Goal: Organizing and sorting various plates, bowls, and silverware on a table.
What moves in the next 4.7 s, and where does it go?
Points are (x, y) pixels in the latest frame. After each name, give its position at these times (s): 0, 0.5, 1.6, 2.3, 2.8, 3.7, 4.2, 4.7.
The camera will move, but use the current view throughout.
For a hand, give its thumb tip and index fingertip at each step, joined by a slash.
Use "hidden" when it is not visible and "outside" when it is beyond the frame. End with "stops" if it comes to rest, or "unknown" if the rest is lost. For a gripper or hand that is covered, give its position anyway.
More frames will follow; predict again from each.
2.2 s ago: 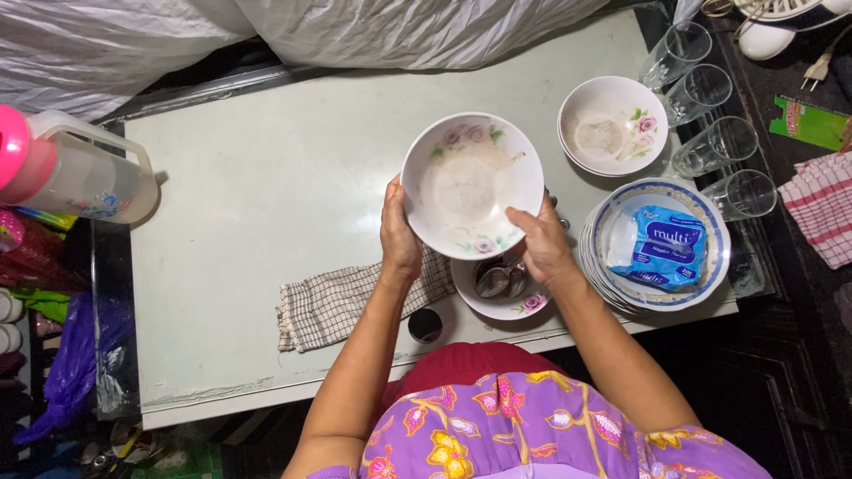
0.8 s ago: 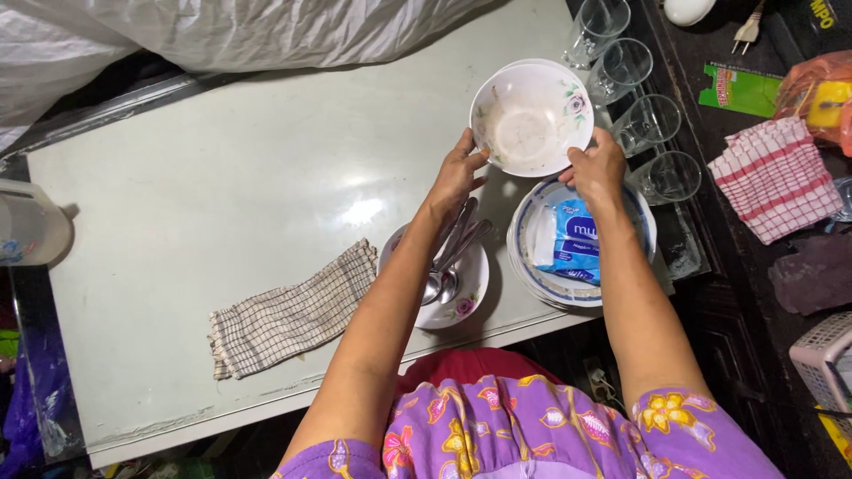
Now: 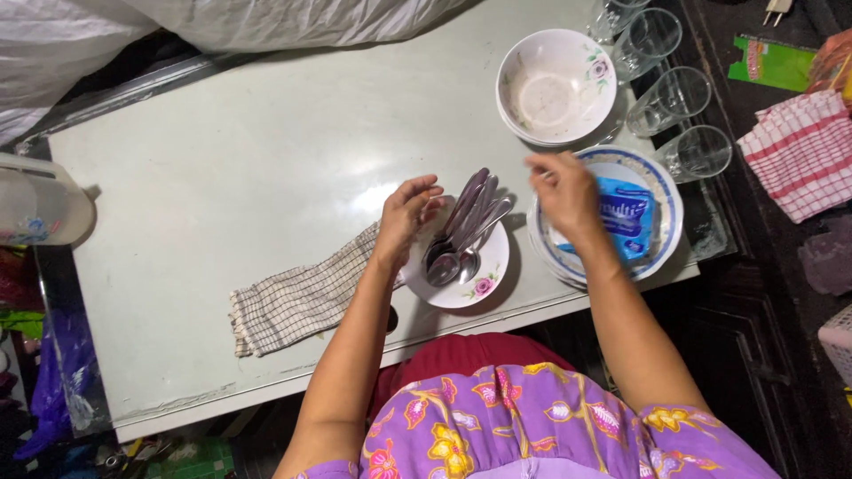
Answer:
metal spoon: hidden hidden (490, 229) (428, 256) (423, 268) (457, 237) (506, 175) (505, 161)
left hand: (429, 194)/(433, 176) (440, 237)/(448, 220) (430, 211)/(442, 196) (393, 246)/(386, 216) (392, 229)/(387, 205) (410, 201)/(418, 191) (454, 142)/(460, 128) (466, 140)/(459, 130)
right hand: (532, 182)/(524, 163) (525, 204)/(528, 177) (583, 220)/(560, 208) (516, 239)/(500, 221) (507, 259)/(496, 232) (529, 233)/(524, 203) (573, 197)/(566, 183) (559, 167)/(549, 158)

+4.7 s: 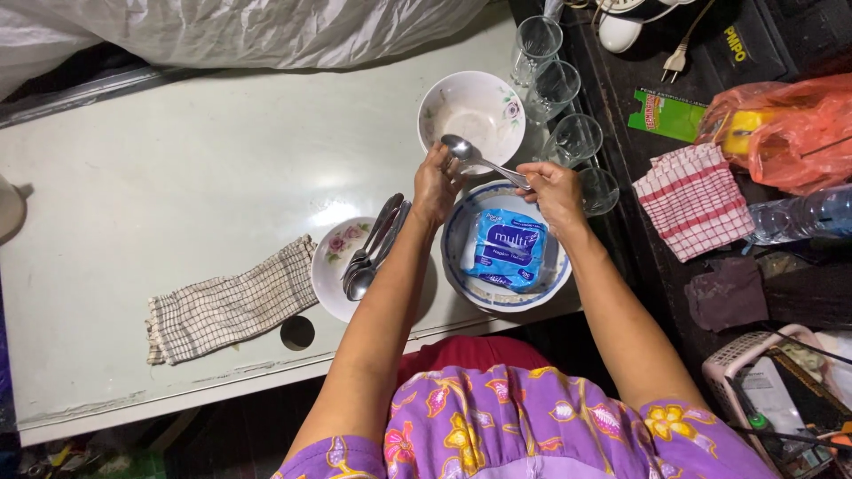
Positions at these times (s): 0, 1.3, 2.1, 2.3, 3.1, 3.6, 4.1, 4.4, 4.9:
metal spoon: (485, 162) (494, 143) stops
metal spoon: hidden (427, 234) (453, 211) (449, 207) (437, 217) (429, 224) (424, 220) (428, 218) (430, 235)
left hand: (443, 145)/(436, 136) (398, 243)/(405, 233) (386, 209)/(408, 206) (375, 205)/(400, 198) (370, 221)/(362, 182) (368, 207)/(365, 182) (359, 203)/(362, 174) (345, 192)/(372, 180) (368, 196)/(367, 175)
right hand: (530, 176)/(521, 167) (441, 208)/(442, 185) (519, 177)/(503, 176) (522, 182)/(503, 180) (488, 220)/(483, 199) (479, 235)/(470, 205) (484, 222)/(478, 195) (488, 224)/(483, 197) (470, 244)/(462, 229)

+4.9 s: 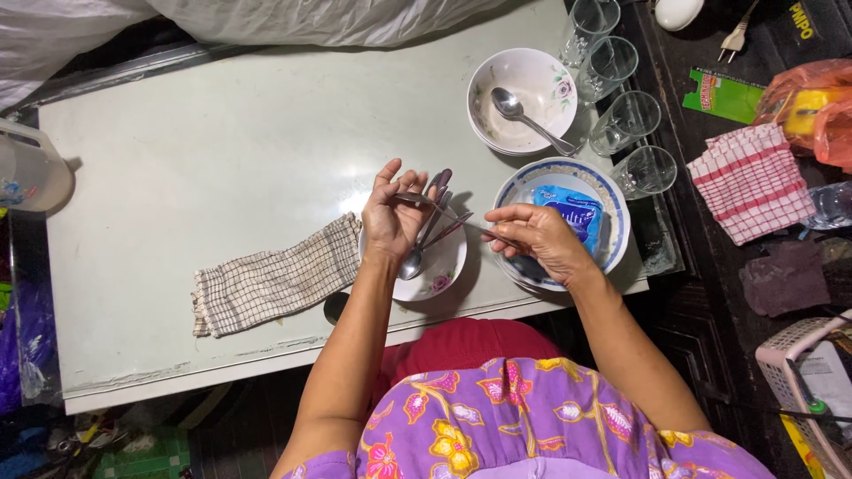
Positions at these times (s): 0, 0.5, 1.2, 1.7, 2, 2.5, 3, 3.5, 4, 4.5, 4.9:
metal spoon: (459, 220) (492, 184) (521, 137) stops
metal spoon: hidden hidden hidden hidden (433, 250) (435, 247) (468, 226) (500, 195) (482, 190) (468, 181) (461, 184)
left hand: (395, 181)/(395, 160) (446, 151)/(437, 136) (485, 123)/(468, 106) (475, 138)/(476, 116) (419, 180)/(422, 158) (414, 218)/(419, 199) (436, 229)/(452, 219) (435, 219)/(442, 201) (421, 203)/(431, 181) (398, 189)/(406, 171) (394, 188)/(401, 172)
right hand: (499, 230)/(490, 216) (522, 205)/(519, 187) (555, 161)/(552, 147) (558, 160)/(548, 147) (550, 166)/(543, 154) (467, 239)/(460, 226) (503, 214)/(499, 210) (545, 178)/(545, 169) (549, 169)/(533, 161) (538, 184)/(523, 174) (526, 192)/(516, 178)

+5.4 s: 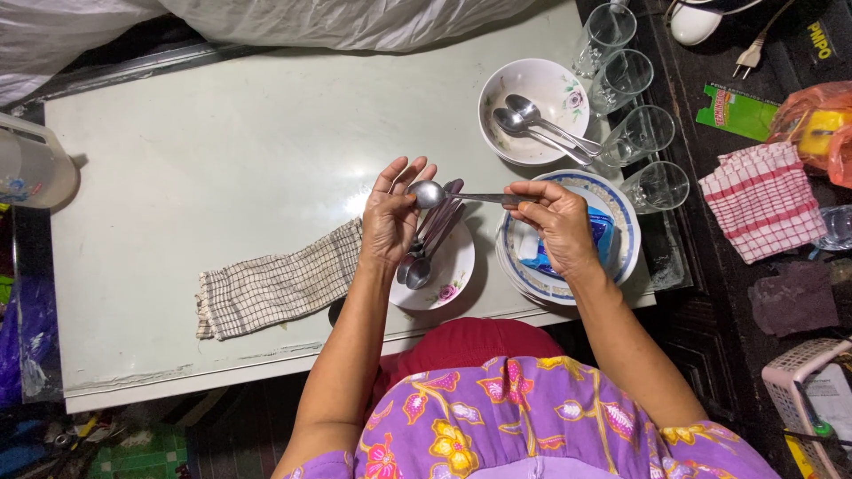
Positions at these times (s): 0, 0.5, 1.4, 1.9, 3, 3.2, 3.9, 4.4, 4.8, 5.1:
metal spoon: (473, 197) (467, 206) (517, 163) (548, 150) stops
metal spoon: hidden hidden hidden hidden (442, 240) (441, 237) (488, 190) (479, 189) (476, 198) (469, 208)
left hand: (410, 189)/(407, 159) (414, 191)/(406, 152) (465, 159)/(464, 130) (493, 144)/(492, 116) (428, 218)/(434, 200) (430, 221)/(438, 204) (419, 197)/(435, 181) (406, 183)/(422, 171) (413, 196)/(411, 161) (411, 186)/(416, 162)
right hand: (521, 208)/(514, 193) (514, 207)/(501, 200) (577, 170)/(574, 155) (603, 166)/(596, 150) (469, 216)/(472, 189) (465, 217)/(463, 201) (551, 175)/(546, 167) (538, 192)/(532, 184) (529, 201)/(528, 185) (521, 208)/(521, 191)

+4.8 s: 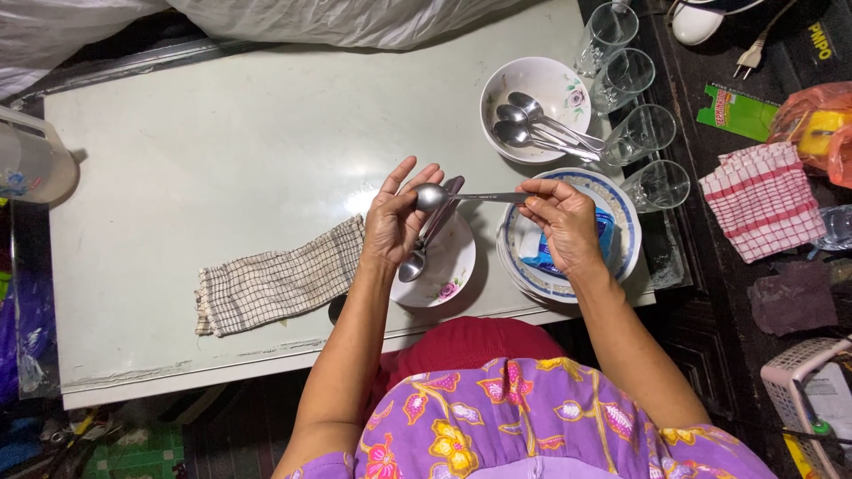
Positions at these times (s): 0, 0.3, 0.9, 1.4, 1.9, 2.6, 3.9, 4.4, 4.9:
metal spoon: (477, 197) (469, 206) (465, 204) (477, 191) (527, 138) (523, 128) stops
metal spoon: hidden hidden hidden hidden hidden hidden (465, 215) (493, 184) (489, 188)
left hand: (413, 194)/(411, 159) (411, 184)/(417, 160) (417, 200)/(408, 145) (418, 160)/(425, 147) (508, 115)/(501, 104) (476, 130)/(492, 128) (428, 224)/(438, 208) (428, 199)/(430, 182) (418, 180)/(423, 176)
right hand: (529, 200)/(528, 184) (521, 207)/(522, 189) (514, 216)/(510, 191) (529, 210)/(522, 189) (533, 194)/(536, 162) (531, 178)/(528, 152) (502, 192)/(499, 168) (542, 179)/(558, 151) (539, 197)/(541, 178)

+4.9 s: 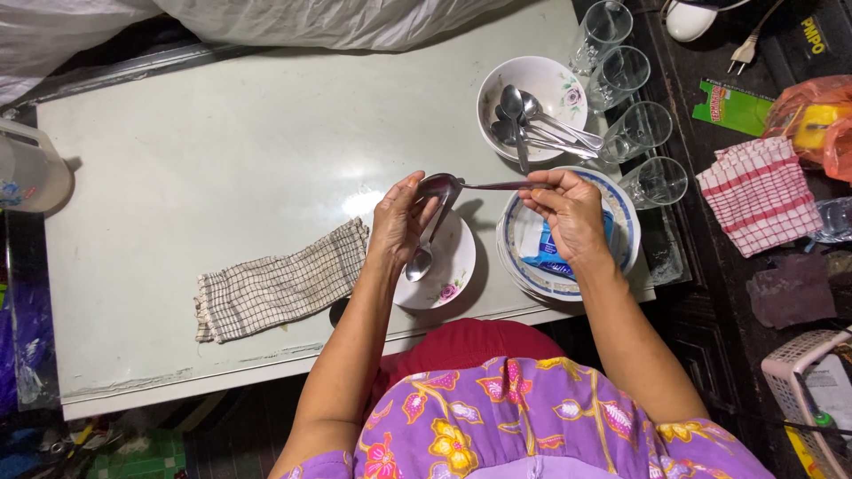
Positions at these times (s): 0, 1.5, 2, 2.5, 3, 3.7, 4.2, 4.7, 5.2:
metal spoon: (485, 186) (478, 194) (490, 184) (501, 157) (530, 132) hidden hidden hidden hidden
metal spoon: (433, 234) (433, 234) (433, 234) (433, 234) (433, 234) (433, 234) (436, 236) (469, 196) (488, 182)
left hand: (413, 180)/(418, 175) (426, 193)/(420, 157) (435, 180)/(430, 150) (465, 117)/(457, 99) (513, 91)/(521, 97) (444, 159)/(452, 154) (408, 215)/(417, 209) (424, 215)/(437, 203) (416, 203)/(428, 190)
right hand: (535, 194)/(536, 175) (530, 194)/(529, 173) (532, 194)/(530, 173) (542, 189)/(539, 168) (546, 168)/(546, 145) (516, 173)/(506, 155) (463, 210)/(456, 191) (521, 176)/(519, 150) (545, 172)/(559, 144)

